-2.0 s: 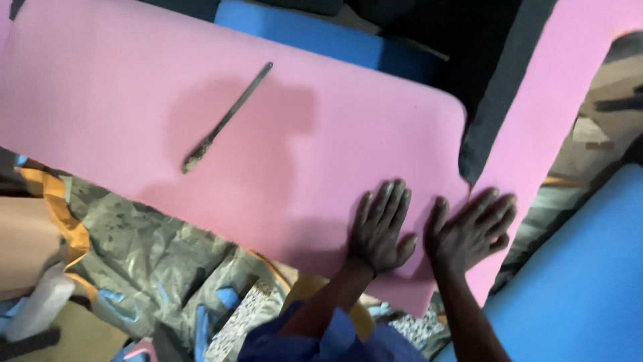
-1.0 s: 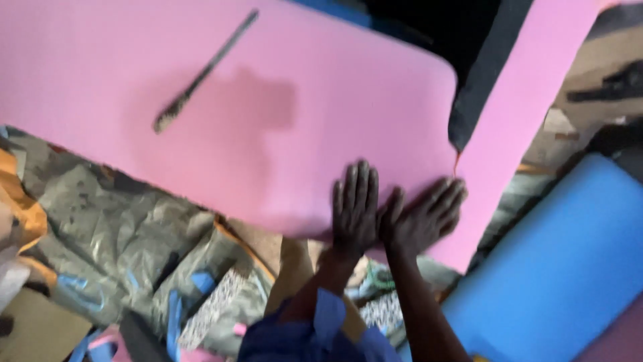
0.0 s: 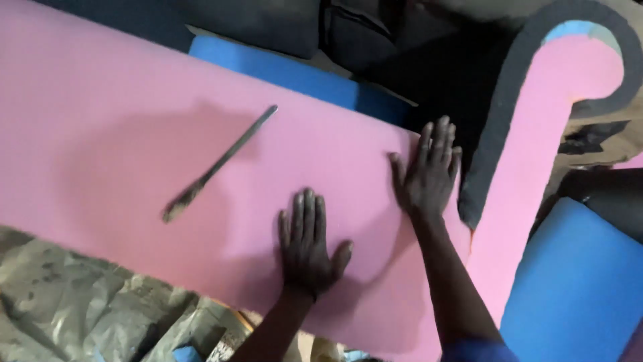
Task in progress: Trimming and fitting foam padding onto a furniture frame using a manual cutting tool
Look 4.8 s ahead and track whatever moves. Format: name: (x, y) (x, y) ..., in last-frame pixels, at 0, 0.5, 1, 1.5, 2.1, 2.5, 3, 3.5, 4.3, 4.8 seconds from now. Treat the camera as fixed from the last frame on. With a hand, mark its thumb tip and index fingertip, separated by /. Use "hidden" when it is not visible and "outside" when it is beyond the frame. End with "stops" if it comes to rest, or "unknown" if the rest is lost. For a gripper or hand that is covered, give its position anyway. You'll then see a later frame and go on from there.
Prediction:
long thin knife with wrapped handle: (221, 163) (221, 163) (221, 163) (221, 163) (221, 163) (236, 151) (160, 117) stops
left hand: (355, 243)/(323, 200) (354, 244)/(324, 200) (344, 249)/(320, 204) (294, 230)/(275, 199) (287, 230)/(269, 201) (226, 157)/(218, 151) (232, 170)/(204, 133) (227, 169)/(204, 135) (215, 197)/(206, 166) (229, 208)/(208, 175)
right hand: (407, 173)/(436, 149) (377, 112)/(392, 123) (316, 186)/(318, 154) (280, 275)/(293, 232) (286, 278)/(296, 231) (340, 148)/(362, 122) (267, 133)/(293, 105) (236, 111)/(259, 79) (229, 196)/(237, 165) (240, 198)/(252, 162)

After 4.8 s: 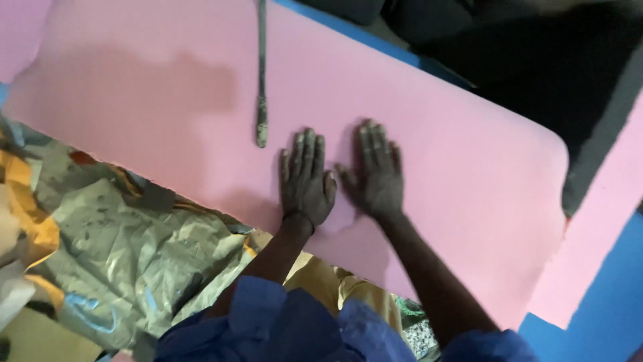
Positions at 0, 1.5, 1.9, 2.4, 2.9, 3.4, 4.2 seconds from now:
left hand: (336, 169)/(321, 135) (411, 213)/(388, 176) (403, 208)/(381, 176) (321, 169)/(294, 133) (320, 171)/(293, 133) (225, 139)/(171, 105) (219, 139)/(172, 100)
right hand: (345, 160)/(365, 126) (413, 228)/(431, 194) (416, 230)/(434, 197) (320, 179)/(346, 147) (318, 183)/(343, 146) (291, 169)/(345, 150) (287, 166)/(342, 149)

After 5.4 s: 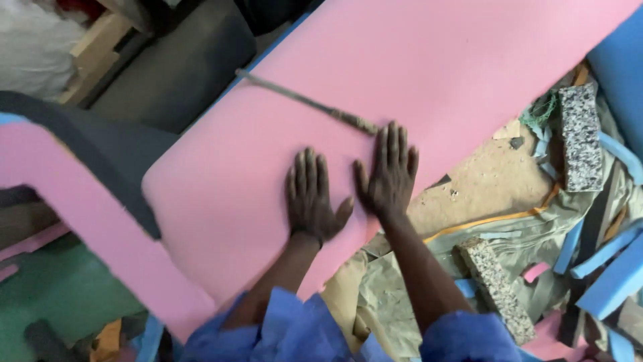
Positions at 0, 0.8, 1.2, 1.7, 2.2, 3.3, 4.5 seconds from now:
long thin knife with wrapped handle: (307, 102) (307, 102) (307, 102) (307, 102) (306, 79) (229, 321) (256, 280)
left hand: (353, 196)/(322, 155) (307, 272)/(281, 241) (308, 274)/(278, 243) (289, 268)/(260, 254) (265, 305)/(237, 322) (243, 294)/(258, 283) (241, 306)/(261, 298)
right hand: (356, 159)/(384, 127) (297, 248)/(327, 211) (300, 254)/(326, 210) (351, 168)/(362, 135) (351, 109)/(357, 94) (206, 339)/(212, 325) (248, 295)/(239, 288)

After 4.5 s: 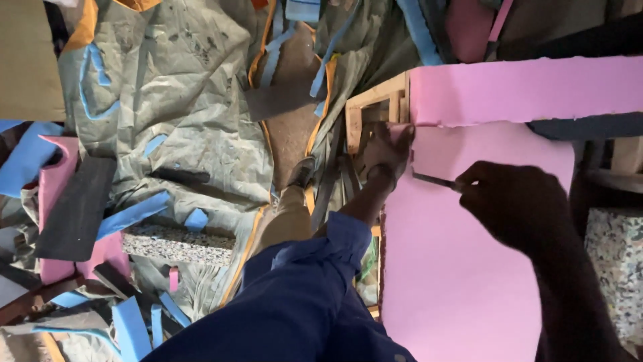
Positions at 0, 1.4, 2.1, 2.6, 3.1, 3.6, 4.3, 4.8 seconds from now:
long thin knife with wrapped handle: (442, 182) (421, 241) (429, 278) (429, 307) (419, 305) (413, 331) outside (413, 361)
long narrow pink foam strip: hidden (398, 256) (396, 274) (396, 285) (396, 275) (392, 268) (393, 262) (393, 293)
left hand: (411, 126)/(387, 129) (412, 198)/(387, 196) (410, 244)/(388, 243) (408, 247)/(384, 243) (408, 294)/(384, 273) (405, 292)/(379, 272) (404, 286)/(379, 268) (404, 353)/(383, 334)
right hand: (456, 189)/(462, 181) (433, 244)/(429, 239) (439, 284)/(442, 277) (439, 308)/(441, 301) (423, 313)/(423, 303) (420, 332)/(417, 323) outside outside/(418, 357)

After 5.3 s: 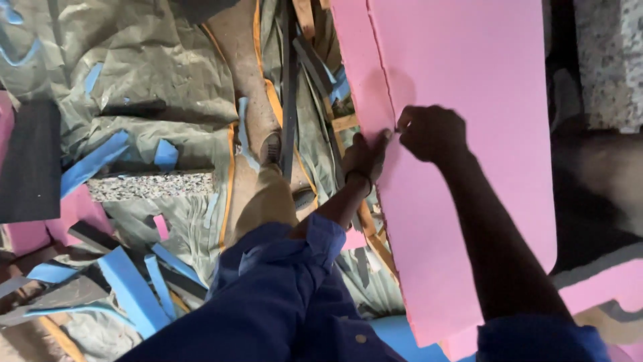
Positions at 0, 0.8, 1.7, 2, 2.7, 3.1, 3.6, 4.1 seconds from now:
long thin knife with wrapped handle: (400, 129) (436, 182) (423, 206) (434, 223) (427, 238) (438, 269) (459, 301) (465, 317)
long narrow pink foam strip: (372, 96) (376, 105) (379, 124) (379, 130) (375, 131) (370, 143) (383, 182) (390, 206)
left hand: (390, 129)/(368, 144) (390, 131)/(367, 142) (407, 185)/(378, 185) (407, 184)/(378, 182) (403, 187)/(367, 181) (402, 193)/(364, 186) (421, 281)/(392, 268) (421, 280)/(403, 265)
right hand: (411, 129)/(408, 129) (455, 190)/(454, 181) (435, 215)/(430, 207) (454, 236)/(444, 224) (442, 250)/(430, 236) (459, 287)/(447, 265) (487, 324)/(471, 309) (491, 337)/(481, 326)

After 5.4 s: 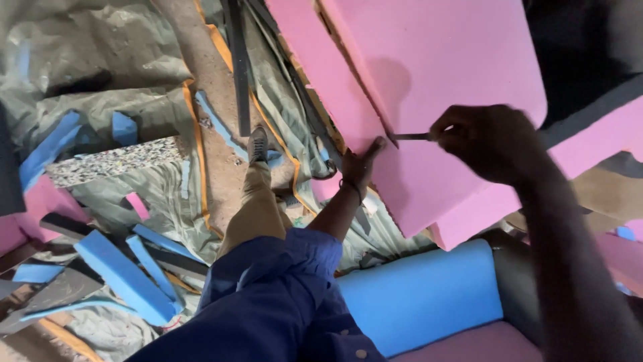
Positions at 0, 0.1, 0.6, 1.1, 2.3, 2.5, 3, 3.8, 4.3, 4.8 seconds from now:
long thin knife with wrapped handle: (416, 136) (409, 147) (415, 162) (426, 183) (389, 244) (398, 224) (528, 235) (477, 191) (471, 189) (458, 178)
long narrow pink foam strip: (327, 75) (328, 76) (330, 85) (341, 96) (326, 114) (275, 100) (371, 161) hidden hidden hidden
left hand: (387, 140)/(369, 146) (387, 139)/(370, 144) (393, 144)/(373, 148) (410, 180)/(385, 181) (360, 163)/(337, 157) (305, 115)/(305, 120) (456, 192)/(458, 177) (440, 196)/(475, 182) (443, 204)/(477, 187) (439, 202)/(470, 185)
right hand: (441, 140)/(437, 134) (425, 146)/(422, 141) (428, 164)/(423, 162) (441, 189)/(437, 185) (427, 271)/(420, 253) (421, 260)/(417, 249) (463, 246)/(463, 248) (443, 202)/(437, 210) (432, 207)/(433, 216) (424, 202)/(422, 210)

